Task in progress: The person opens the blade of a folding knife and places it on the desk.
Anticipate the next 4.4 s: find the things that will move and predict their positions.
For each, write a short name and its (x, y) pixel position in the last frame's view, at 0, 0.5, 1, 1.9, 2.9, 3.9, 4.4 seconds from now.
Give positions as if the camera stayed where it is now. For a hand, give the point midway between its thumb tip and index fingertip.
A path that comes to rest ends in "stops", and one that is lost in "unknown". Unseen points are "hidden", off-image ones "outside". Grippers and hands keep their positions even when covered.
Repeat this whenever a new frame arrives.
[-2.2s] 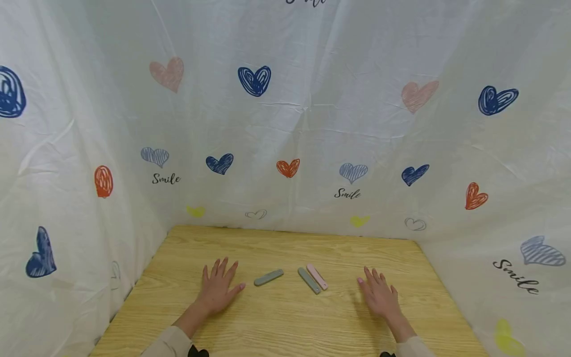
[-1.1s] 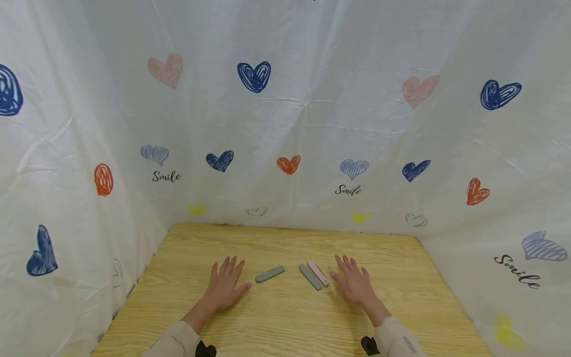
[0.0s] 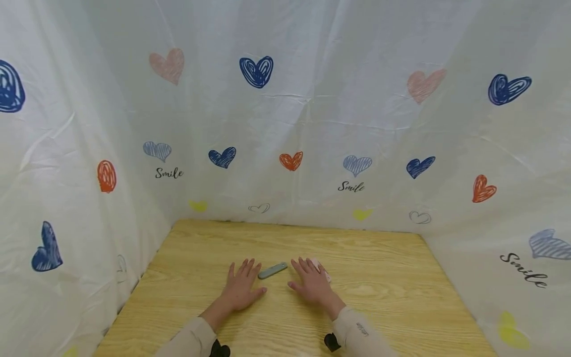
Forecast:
gray-green folding knife: (272, 271) (272, 271) (272, 271) (271, 275) (274, 285) (286, 288) (287, 291)
left hand: (259, 278) (260, 280) (261, 282) (258, 282) (267, 287) (276, 281) (275, 280)
right hand: (289, 274) (277, 278) (274, 282) (273, 287) (274, 285) (277, 283) (281, 281)

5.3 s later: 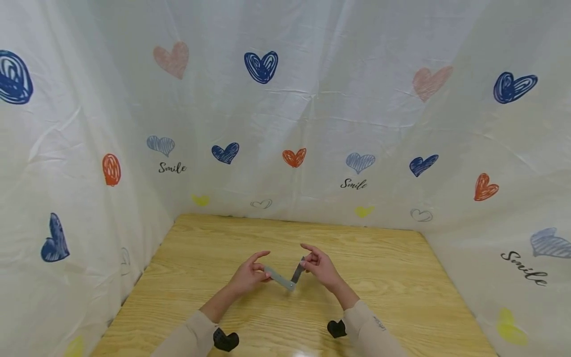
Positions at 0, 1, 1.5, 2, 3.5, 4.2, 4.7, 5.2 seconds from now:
left hand: (266, 265) (257, 266) (262, 274) (260, 274) (297, 257) (304, 258) stops
right hand: (298, 256) (320, 268) (325, 281) (323, 281) (331, 273) (330, 273) (328, 275) (324, 275)

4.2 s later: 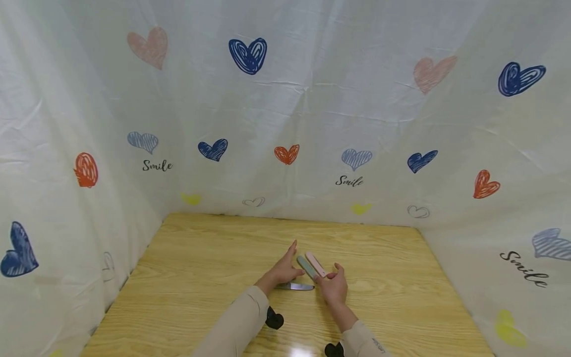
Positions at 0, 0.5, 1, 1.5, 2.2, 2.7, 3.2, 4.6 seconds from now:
gray-green folding knife: (307, 268) (308, 270) (308, 276) (308, 277) (305, 275) (311, 288) (307, 294) (300, 296)
left hand: (298, 258) (299, 261) (296, 262) (296, 262) (296, 262) (299, 265) (297, 268) (289, 269)
right hand: (324, 273) (322, 275) (319, 275) (317, 275) (311, 270) (307, 268) (303, 268) (298, 266)

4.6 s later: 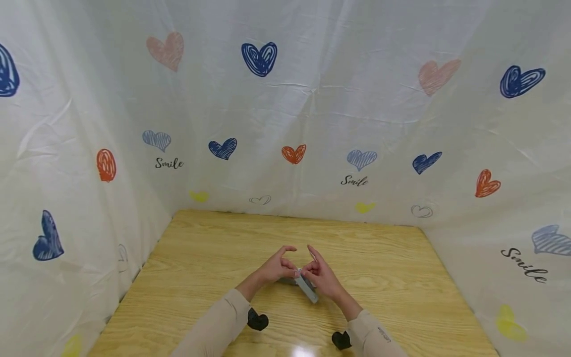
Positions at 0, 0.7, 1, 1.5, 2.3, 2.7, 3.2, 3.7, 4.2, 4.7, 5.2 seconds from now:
gray-green folding knife: (306, 289) (307, 290) (304, 290) (298, 267) (293, 266) (291, 269) (292, 270) (292, 270) (300, 270) stops
left hand: (295, 264) (296, 264) (291, 261) (272, 250) (263, 253) (261, 258) (264, 262) (262, 259) (269, 247) (288, 244) (298, 247)
right hand: (303, 260) (307, 259) (314, 258) (328, 257) (326, 265) (323, 268) (325, 268) (324, 269) (330, 267) stops

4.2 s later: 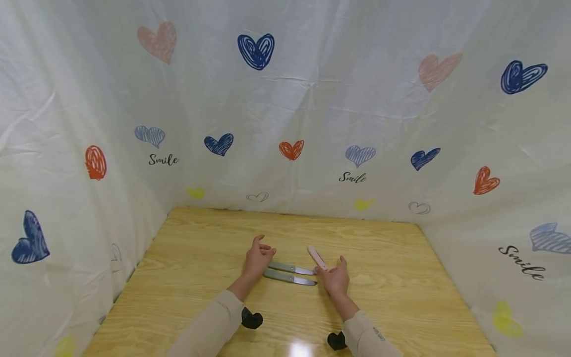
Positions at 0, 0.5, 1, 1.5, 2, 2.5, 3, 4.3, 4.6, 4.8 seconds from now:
pink folding knife: (317, 258) (317, 258) (317, 258) (318, 255) (319, 255) (316, 255) (313, 252) (296, 265) (297, 270) (301, 276)
left hand: (266, 244) (285, 241) (295, 244) (301, 246) (303, 246) (299, 247) (297, 238) (283, 254) (286, 256) (290, 259)
right hand: (327, 264) (330, 263) (329, 263) (328, 264) (326, 263) (327, 262) (326, 256) (308, 255) (301, 258) (295, 260)

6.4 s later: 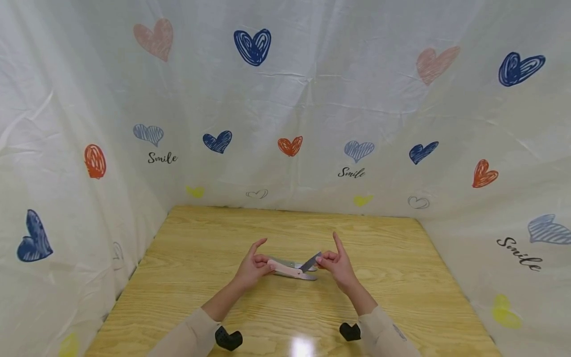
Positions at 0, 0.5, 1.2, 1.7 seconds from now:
left hand: (268, 255) (260, 256) (258, 268) (256, 270)
right hand: (323, 247) (323, 259) (323, 272) (324, 279)

